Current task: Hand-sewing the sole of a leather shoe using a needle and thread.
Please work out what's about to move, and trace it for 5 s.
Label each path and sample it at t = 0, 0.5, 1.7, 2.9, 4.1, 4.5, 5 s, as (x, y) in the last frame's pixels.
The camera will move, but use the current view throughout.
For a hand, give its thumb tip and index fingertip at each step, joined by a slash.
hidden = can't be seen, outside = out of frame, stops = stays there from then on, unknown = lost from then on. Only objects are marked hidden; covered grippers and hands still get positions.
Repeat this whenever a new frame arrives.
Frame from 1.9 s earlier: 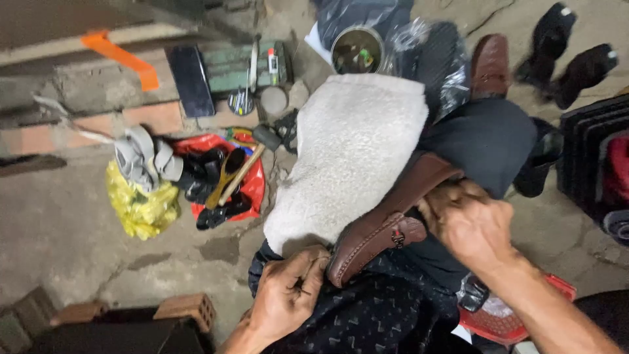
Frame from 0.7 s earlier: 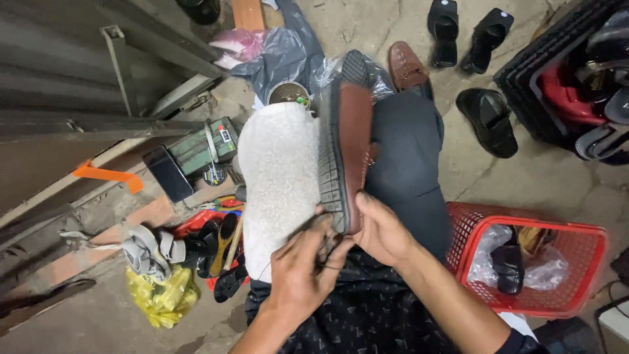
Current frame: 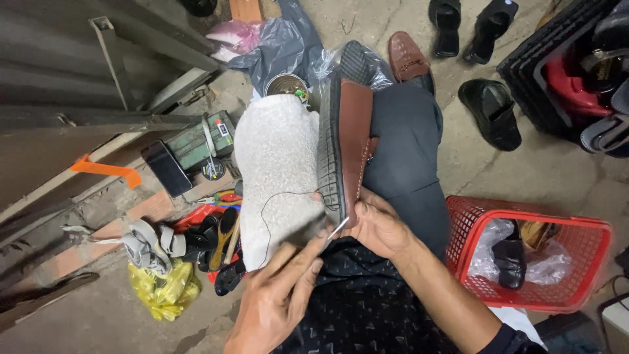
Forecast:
brown leather loafer: (346, 155) (346, 155) (344, 149) (318, 188) (317, 190) (317, 190) (328, 211)
sewing awl needle: (334, 233) (325, 230) (313, 219) (256, 248) (256, 244) (256, 243) (258, 250)
black thread: (270, 199) (270, 199) (270, 199) (251, 192) (242, 205) (238, 205) (258, 217)
left hand: (314, 267)/(322, 235) (301, 266)/(315, 239) (293, 249)/(312, 215) (240, 262)/(258, 242) (245, 259)/(261, 241) (246, 260)/(260, 243) (250, 265)/(262, 252)
right hand: (356, 207)/(329, 184) (350, 205)/(326, 181) (326, 205)/(325, 174) (449, 157)/(438, 154) (347, 167)/(339, 168) (350, 167)/(340, 164) (343, 227)/(313, 228)

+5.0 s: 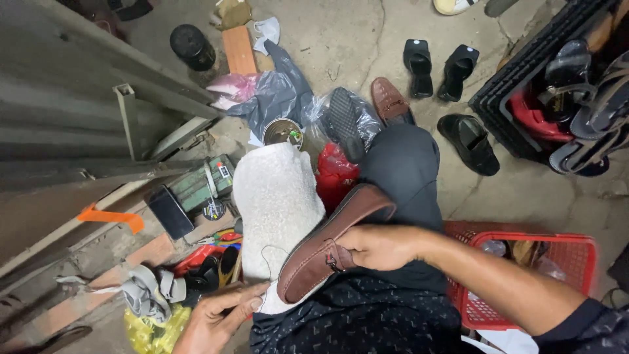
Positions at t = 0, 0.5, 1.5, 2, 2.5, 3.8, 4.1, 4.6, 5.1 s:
brown leather loafer: (329, 244) (328, 248) (338, 254) (341, 254) (350, 258) (335, 259) (333, 263) (322, 273) (324, 269)
sewing awl needle: (265, 286) (257, 289) (268, 290) (272, 291) (276, 304) (230, 335) (254, 341) outside (241, 329)
black thread: (270, 254) (265, 257) (271, 252) (272, 252) (283, 264) (279, 276) (274, 275) (288, 276) (272, 277)
left hand: (258, 302)/(268, 288) (248, 301)/(260, 288) (254, 300)/(271, 286) (270, 304)/(278, 288) (264, 319)/(285, 303) (257, 330)/(257, 318) (279, 335)/(282, 335) outside (260, 321)/(248, 343)
right hand: (345, 258)/(317, 261) (322, 264)/(309, 268) (325, 278)/(313, 275) (334, 271)/(330, 273) (351, 266)/(327, 267) (350, 268)/(349, 256) (355, 269)/(345, 258) (357, 268)/(351, 260) unknown

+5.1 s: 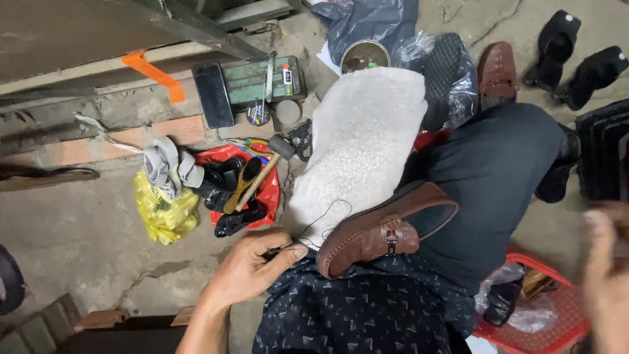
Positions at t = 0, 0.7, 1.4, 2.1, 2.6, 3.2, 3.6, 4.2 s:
brown leather loafer: (385, 229) (460, 246) (462, 246) (406, 229) (399, 228) stops
sewing awl needle: (277, 251) (310, 272) (368, 275) (126, 262) (151, 241) (311, 256) (288, 250) (283, 245)
black thread: (329, 214) (329, 223) (380, 223) (320, 241) (315, 238) (332, 246) (326, 246) (326, 240)
left hand: (299, 251)/(279, 267) (330, 269)/(329, 260) (382, 266)/(404, 252) (119, 234)/(122, 254) (167, 229)/(170, 225) (328, 266)/(338, 229) (309, 253)/(318, 247) (308, 242)/(315, 235)

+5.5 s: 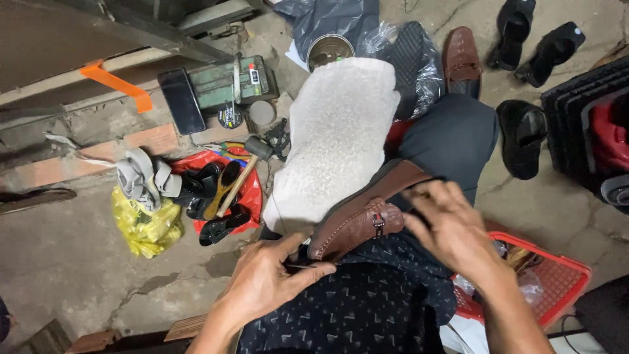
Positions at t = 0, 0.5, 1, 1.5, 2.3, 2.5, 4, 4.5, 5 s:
brown leather loafer: (368, 211) (366, 216) (368, 220) (373, 227) (378, 201) (393, 197) (432, 162) (421, 166) (420, 151)
sewing awl needle: (300, 265) (288, 265) (286, 275) (282, 288) hidden hidden (394, 228) (330, 211) (334, 191)
black thread: (280, 218) (271, 211) (274, 216) (276, 225) hidden hidden (320, 166) stops
left hand: (330, 271)/(310, 241) (316, 275)/(311, 229) (309, 279)/(309, 237) (296, 266)/(305, 253) (335, 224)/(329, 196) (370, 230)/(348, 195) (354, 253)/(384, 232) (308, 237)/(329, 212) (303, 220)/(337, 196)
right hand: (405, 220)/(407, 197) (440, 236)/(429, 222) (466, 242)/(458, 265) (401, 225)/(409, 222) (389, 253)/(431, 222) (360, 237)/(402, 185) (387, 217)/(433, 179) (360, 212)/(356, 187) (357, 195)/(347, 169)

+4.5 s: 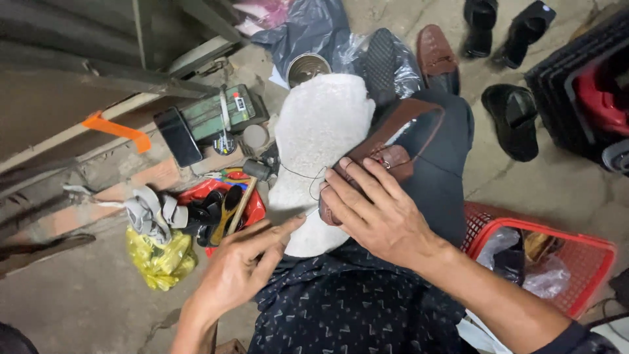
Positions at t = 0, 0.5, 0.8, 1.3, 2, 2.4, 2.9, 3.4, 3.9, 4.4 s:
brown leather loafer: (381, 159) (380, 146) (377, 144) (364, 180) (366, 182) (368, 182) (371, 185) (368, 186) (363, 202) (349, 199)
sewing awl needle: (304, 215) (312, 197) (313, 194) (284, 205) (288, 205) (287, 206) (289, 207) (286, 209) (277, 214) (270, 210)
black thread: (307, 177) (307, 177) (307, 177) (307, 177) (295, 169) (297, 166) (304, 166) (301, 167) (297, 173) (288, 176)
left hand: (285, 243)/(303, 216) (285, 228)/(314, 201) (284, 231)/(315, 199) (258, 222)/(290, 207) (264, 220)/(292, 204) (267, 222)/(290, 207) (270, 222)/(294, 209) (274, 227)/(287, 215) (258, 223)/(280, 215) (252, 216)/(272, 213)
right hand: (331, 212)/(323, 189) (328, 196)/(316, 173) (327, 193)/(312, 168) (390, 218)/(393, 188) (412, 211)/(411, 197) (435, 198)/(428, 192) (460, 210)/(438, 214) (396, 180)/(382, 175) (349, 220)/(326, 220) (329, 216)/(316, 213)

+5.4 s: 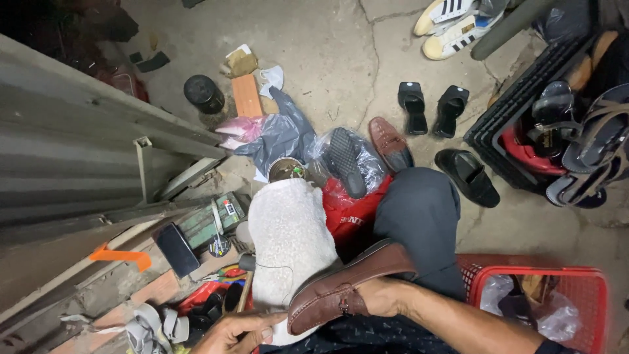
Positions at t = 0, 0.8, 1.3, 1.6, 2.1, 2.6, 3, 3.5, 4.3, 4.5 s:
sewing awl needle: (280, 317) (281, 309) hidden hidden hidden (269, 317) (270, 319) (272, 322) (244, 347) (242, 353)
black thread: (285, 269) (282, 269) (284, 271) (286, 275) (286, 274) (289, 271) (292, 274) (291, 274) (291, 287) (290, 289)
left hand: (272, 331)/(291, 315) (273, 325)/(282, 308) (267, 327)/(285, 309) (281, 321)/(287, 314) (280, 322)/(286, 313) (285, 317)/(256, 328) (280, 324)/(261, 335) (280, 325)/(261, 331) (266, 338)/(256, 353) (267, 342)/(260, 348)
right hand: (312, 313)/(289, 314) (337, 311)/(307, 306) (371, 297)/(382, 305) (384, 311)/(365, 307) (382, 280)/(367, 277) (370, 284)/(375, 292) (366, 278)/(355, 274) (366, 280)/(361, 283) (393, 258)/(404, 261) (389, 261)/(394, 242)

